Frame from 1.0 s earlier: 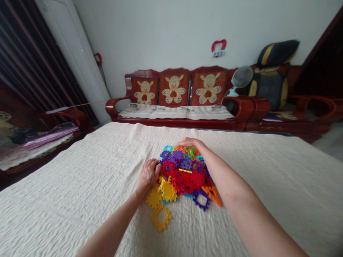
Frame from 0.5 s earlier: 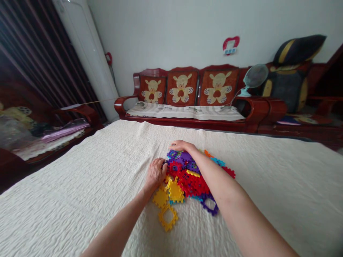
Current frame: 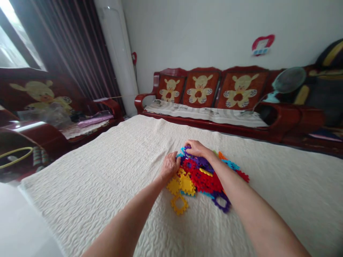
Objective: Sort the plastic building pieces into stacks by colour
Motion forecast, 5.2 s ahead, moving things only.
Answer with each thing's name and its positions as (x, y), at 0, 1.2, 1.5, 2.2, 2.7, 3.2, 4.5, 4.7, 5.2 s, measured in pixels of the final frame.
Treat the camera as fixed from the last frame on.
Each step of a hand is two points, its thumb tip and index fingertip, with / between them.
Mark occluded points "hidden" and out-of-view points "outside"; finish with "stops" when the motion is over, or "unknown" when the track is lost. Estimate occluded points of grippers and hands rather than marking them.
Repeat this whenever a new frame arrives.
pile of multicoloured plastic building pieces: (201, 175) (195, 175) (194, 175) (197, 180) (198, 174) stops
left hand: (178, 158)/(179, 154) (178, 157)/(179, 154) (178, 156)/(181, 154) (179, 204)/(175, 178) (184, 194)/(181, 176) (186, 183)/(182, 171) (185, 177)/(186, 168) stops
right hand: (187, 151)/(183, 149) (214, 159)/(215, 156) (210, 161)/(206, 153) (226, 214)/(230, 195) (218, 206)/(214, 191) (213, 198)/(214, 186) (210, 203)/(207, 188) (210, 205)/(207, 188) (210, 205)/(206, 190)

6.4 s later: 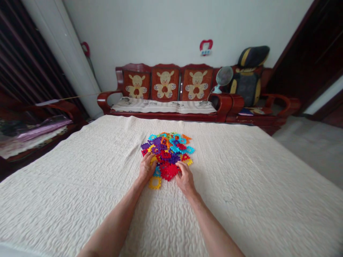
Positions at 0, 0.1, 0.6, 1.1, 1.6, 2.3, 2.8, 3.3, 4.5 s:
orange square frame piece: hidden hidden hidden hidden hidden hidden (173, 132) (204, 145) (202, 147)
left hand: (155, 160)/(155, 155) (155, 161)/(155, 155) (156, 147)/(157, 142) (164, 144)/(164, 141) (146, 138)/(148, 139) (151, 141)/(154, 142) (151, 140)/(153, 141) (191, 156)/(192, 150) (174, 155)/(175, 152)
right hand: (179, 172)/(175, 163) (179, 173)/(175, 163) (176, 178)/(172, 168) (177, 176)/(173, 170) (189, 139)/(186, 135) (167, 134)/(166, 135) (178, 132)/(177, 132) (206, 145)/(207, 146) (205, 149)/(205, 148)

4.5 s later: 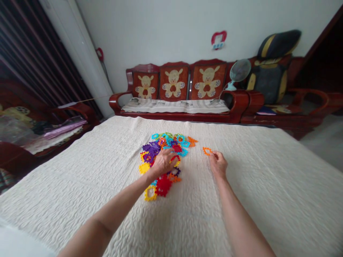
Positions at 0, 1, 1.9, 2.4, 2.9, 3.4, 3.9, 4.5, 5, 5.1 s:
orange triangle piece: hidden hidden hidden (171, 142) (197, 157) stops
orange triangle piece: (175, 178) (175, 178) (175, 178) (175, 178) (175, 178) (175, 178) (175, 178) (174, 177) (190, 154) (193, 154)
left hand: (176, 159)/(177, 155) (173, 143)/(174, 143) (161, 146)/(162, 144) (166, 142)/(168, 142) (155, 159)/(156, 148) (151, 147)/(152, 145) (162, 155)/(162, 146) (177, 180)/(176, 177) (184, 154)/(185, 150) (184, 156)/(186, 149)

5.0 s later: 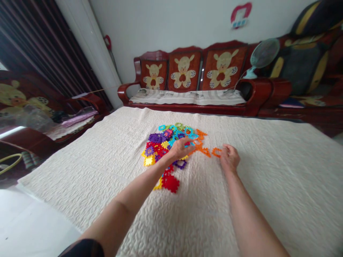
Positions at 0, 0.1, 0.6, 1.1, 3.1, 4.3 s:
pile of multicoloured plastic building pieces: (168, 151) (168, 151) (166, 149) (163, 149) (161, 149) (158, 149)
orange square frame piece: (217, 152) (218, 153) (213, 153) (212, 152) (214, 152) (209, 150)
left hand: (192, 147)/(193, 144) (192, 150)/(194, 142) (179, 176)/(181, 168) (187, 158)/(189, 155) (189, 146)/(193, 148) (168, 130)/(172, 126)
right hand: (225, 149)/(223, 146) (226, 149)/(223, 146) (221, 151)/(219, 149) (220, 152)/(218, 150) (220, 152)/(218, 149) (187, 133)/(183, 130)

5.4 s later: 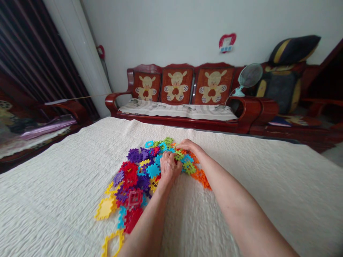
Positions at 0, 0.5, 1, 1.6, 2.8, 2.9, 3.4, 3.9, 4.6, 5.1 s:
small orange toothed piece: hidden hidden (181, 151) (178, 138) (221, 166) (222, 171) (214, 174) stops
green square frame piece: (189, 168) (189, 168) (189, 168) (189, 168) (189, 168) (189, 168) (190, 171) (185, 167) (161, 169) (158, 168)
left hand: (177, 161)/(177, 156) (178, 160)/(177, 156) (177, 160)/(177, 158) (174, 159)/(176, 160) (163, 157)/(165, 154) (160, 159)/(162, 154) (189, 174)/(191, 167) (189, 172)/(185, 165) (158, 165)/(161, 159) (194, 163)/(190, 156)
right hand: (175, 148)/(180, 150) (172, 145)/(175, 147) (173, 151)/(175, 150) (173, 144)/(175, 144) (215, 172)/(219, 174) (217, 176)/(219, 174) (223, 193)/(225, 183) stops

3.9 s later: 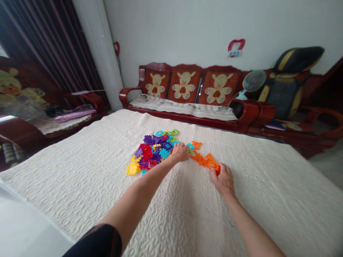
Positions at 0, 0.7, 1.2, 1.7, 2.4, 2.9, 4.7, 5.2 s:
green square frame piece: (188, 151) (171, 149) stops
light blue frame piece: (191, 146) (191, 146) (192, 147) (186, 145) (177, 143) stops
left hand: (191, 154)/(189, 150) (169, 147)/(171, 143) (195, 150)/(193, 144) (179, 144)/(180, 139) (179, 173)/(181, 169) (175, 173)/(179, 168) (183, 158)/(189, 157) (180, 155)/(186, 153)
right hand: (214, 169)/(217, 164) (214, 169)/(217, 164) (215, 169)/(217, 164) (215, 169)/(216, 164) (212, 170)/(212, 165) (213, 177)/(215, 168) (216, 176)/(215, 171) (196, 162)/(194, 155)

